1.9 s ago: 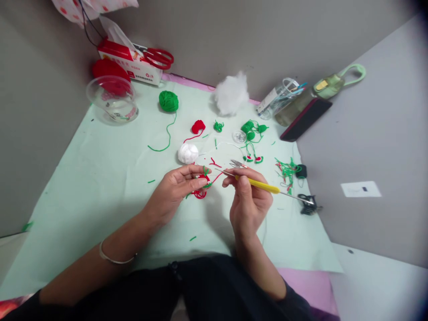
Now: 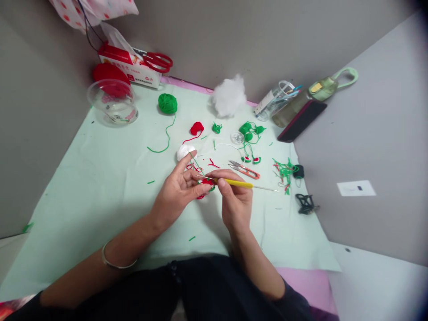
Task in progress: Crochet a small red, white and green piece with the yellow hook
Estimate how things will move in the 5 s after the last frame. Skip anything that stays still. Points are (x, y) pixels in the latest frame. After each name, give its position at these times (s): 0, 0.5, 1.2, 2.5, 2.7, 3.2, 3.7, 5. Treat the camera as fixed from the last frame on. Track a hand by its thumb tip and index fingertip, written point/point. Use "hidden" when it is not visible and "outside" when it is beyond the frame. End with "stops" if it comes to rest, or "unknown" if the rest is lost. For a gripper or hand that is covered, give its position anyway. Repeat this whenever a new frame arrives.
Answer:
yellow crochet hook: (237, 183) (236, 180) (244, 180) (245, 192) (247, 179) (248, 189) (236, 191) (243, 179)
red, white and green crochet piece: (208, 185) (211, 185) (216, 185) (198, 187) (197, 189) (200, 185) (206, 189) (199, 190)
left hand: (212, 184)/(195, 151) (208, 180)/(200, 153) (206, 182)/(201, 188) (203, 179)/(208, 161) (202, 180)/(208, 161) (205, 177)/(212, 167) (210, 179)/(211, 162) (205, 178)/(209, 164)
right hand: (217, 179)/(213, 176) (214, 178)/(215, 175) (222, 178)/(224, 174) (221, 185)/(216, 180) (228, 177)/(224, 174) (223, 181)/(217, 176) (212, 183)/(204, 178) (223, 176)/(219, 173)

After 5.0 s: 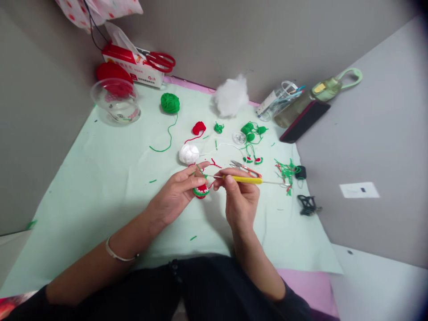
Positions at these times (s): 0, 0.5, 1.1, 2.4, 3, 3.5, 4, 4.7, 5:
yellow crochet hook: (246, 179) (244, 182) (250, 178) (247, 178) (251, 186) (248, 177) (280, 173) (236, 176) (241, 168)
red, white and green crochet piece: (201, 190) (207, 189) (201, 189) (205, 190) (204, 190) (207, 192) (206, 196) (193, 187) (204, 183)
left hand: (208, 177)/(211, 164) (212, 181)/(209, 160) (206, 175)/(212, 162) (212, 179)/(212, 162) (209, 179)/(215, 166) (212, 182)/(215, 165) (214, 184)/(216, 176) (206, 187)/(204, 191) (210, 177)/(213, 176)
right hand: (226, 176)/(221, 173) (222, 177)/(217, 174) (232, 174)/(227, 173) (225, 176)/(220, 174) (228, 178)/(221, 175) (229, 176)/(223, 176) (258, 165)/(253, 160) (221, 178)/(221, 192) (230, 166)/(225, 178)

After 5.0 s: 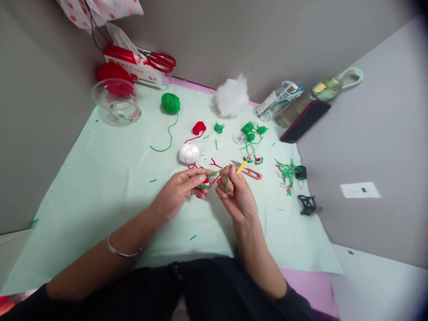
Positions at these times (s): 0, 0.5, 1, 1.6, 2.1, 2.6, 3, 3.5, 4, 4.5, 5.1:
yellow crochet hook: (241, 168) (229, 176) (224, 174) (230, 174) (224, 175) (231, 174) (226, 175) (229, 172) (232, 169) (229, 174) (221, 186)
red, white and green crochet piece: (204, 183) (206, 178) (205, 180) (208, 179) (207, 177) (209, 177) (207, 178) (207, 176) (212, 184) (210, 182) (197, 193)
left hand: (210, 176)/(213, 175) (206, 171)/(198, 174) (204, 173)/(199, 178) (205, 178)/(211, 180) (203, 179)/(204, 181) (208, 178)/(202, 172) (207, 180)/(204, 176) (210, 181)/(204, 172) (213, 183)/(206, 183) (212, 180)/(206, 180) (194, 161)/(192, 165)
right hand: (229, 165)/(225, 177) (206, 182)/(213, 174) (208, 182)/(210, 179) (213, 176)/(215, 178) (206, 179)/(210, 178) (212, 177)/(216, 176) (211, 178)/(211, 177) (210, 177)/(215, 171) (217, 172)/(217, 178) (210, 178)/(213, 181) (203, 194)/(203, 194)

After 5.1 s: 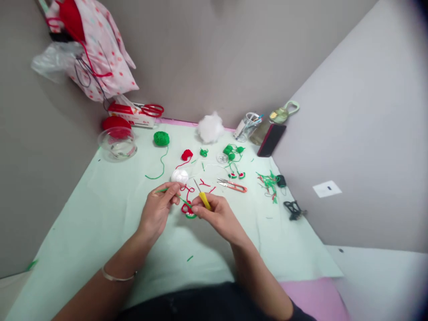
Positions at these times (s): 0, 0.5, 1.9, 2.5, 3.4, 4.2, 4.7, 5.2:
yellow crochet hook: (205, 200) (255, 177) (205, 205) stops
red, white and green crochet piece: (189, 211) (245, 177) (236, 175) stops
white yarn ball: (179, 177) (179, 177) (180, 175) (168, 175) (175, 153) (139, 150) stops
loose tangle of red yarn: (187, 209) (187, 209) (181, 185) (167, 190) (129, 172) stops
left hand: (182, 183)/(181, 186) (172, 179)/(172, 182) (178, 183)/(177, 176) (167, 183)/(169, 172) (146, 160)/(150, 159) (130, 154)/(134, 154) (122, 152)/(128, 147) (146, 139)/(150, 134)
right hand: (190, 207)/(192, 209) (247, 176)/(243, 178) (211, 207)/(206, 208) (211, 210)/(207, 209) (170, 159)/(171, 153) (146, 123)/(144, 128) (99, 58)/(99, 61) (143, 138)/(142, 141)

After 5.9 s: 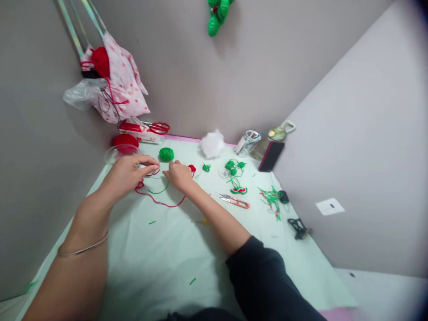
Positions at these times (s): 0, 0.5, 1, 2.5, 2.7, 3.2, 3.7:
metal yarn needle: hidden hidden hidden (196, 207) (197, 205) (173, 211) (145, 216)
left hand: (160, 166)/(159, 169) (158, 163)/(158, 168) (158, 171)/(158, 176) (201, 198)/(201, 203) (198, 198)/(197, 203) (172, 200)/(171, 204) (142, 202)/(144, 207)
right hand: (163, 172)/(165, 170) (171, 158)/(172, 161) (169, 166)/(170, 166) (197, 210)/(193, 214) (204, 205)/(198, 206) (231, 208)/(226, 201) (235, 203)/(231, 202)

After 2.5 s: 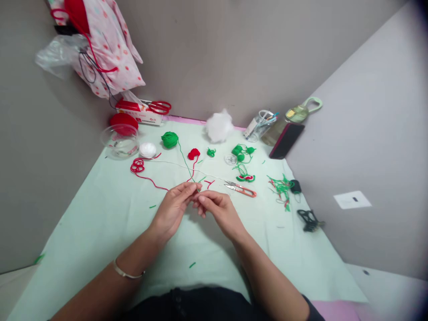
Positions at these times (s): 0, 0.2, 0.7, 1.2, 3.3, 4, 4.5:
orange thread snips: (242, 190) (242, 190) (233, 187) (237, 185) (171, 161) (192, 191) (192, 191)
metal yarn needle: (196, 193) (197, 192) (170, 197) (139, 201) (91, 233) (191, 188) (195, 193)
length of green yarn: hidden hidden hidden hidden (114, 222) (191, 189) hidden
left hand: (201, 185)/(202, 189) (198, 184)/(198, 189) (168, 185)/(168, 190) (135, 186)/(137, 191) (100, 206)/(94, 227) (189, 179)/(194, 183) (196, 188)/(196, 193)
right hand: (196, 197)/(193, 201) (204, 191)/(198, 192) (236, 195)/(230, 188) (241, 190)/(236, 189) (165, 164)/(170, 162) (196, 194)/(196, 198) (194, 196)/(193, 199)

